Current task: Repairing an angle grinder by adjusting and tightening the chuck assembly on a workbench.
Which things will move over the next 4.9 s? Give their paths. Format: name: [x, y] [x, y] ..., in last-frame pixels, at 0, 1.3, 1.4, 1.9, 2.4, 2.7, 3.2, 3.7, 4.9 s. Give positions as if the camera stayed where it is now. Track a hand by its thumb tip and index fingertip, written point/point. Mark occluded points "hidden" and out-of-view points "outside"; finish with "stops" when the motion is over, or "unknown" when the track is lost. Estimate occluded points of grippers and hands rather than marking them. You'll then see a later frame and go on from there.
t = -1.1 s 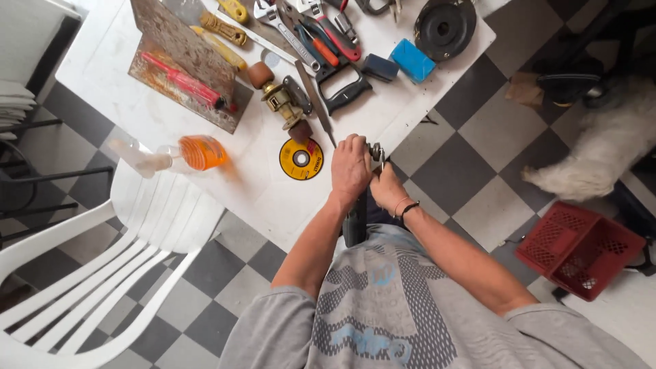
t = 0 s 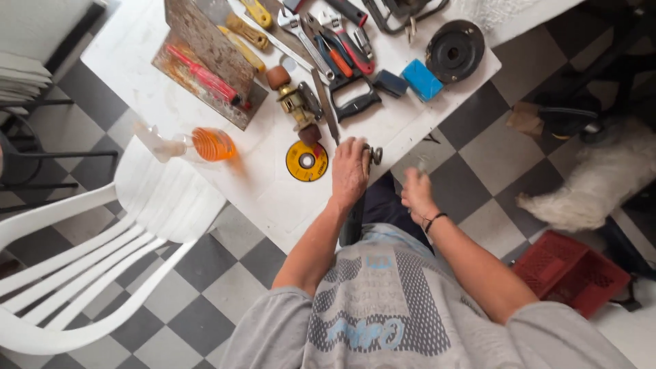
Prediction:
dark grey angle grinder with cord: [353, 200] [319, 1] outside outside outside outside outside stops
flat metal grinder spanner wrench: [421, 169] [403, 117] [403, 117] [403, 117] [403, 117] [403, 117] [403, 117] [403, 117] hidden
left hand: [367, 151]/[364, 139] outside/[345, 14] outside outside outside/[322, 4] outside [351, 50]/[343, 45] [333, 184]/[299, 168] [342, 150]/[343, 142]
right hand: [408, 169]/[405, 176] [374, 167]/[373, 148] [379, 151]/[382, 132] [311, 50]/[307, 36] [381, 57]/[362, 38] [422, 88]/[411, 75] [437, 123]/[430, 117] [472, 233]/[465, 224] [521, 238]/[518, 233]

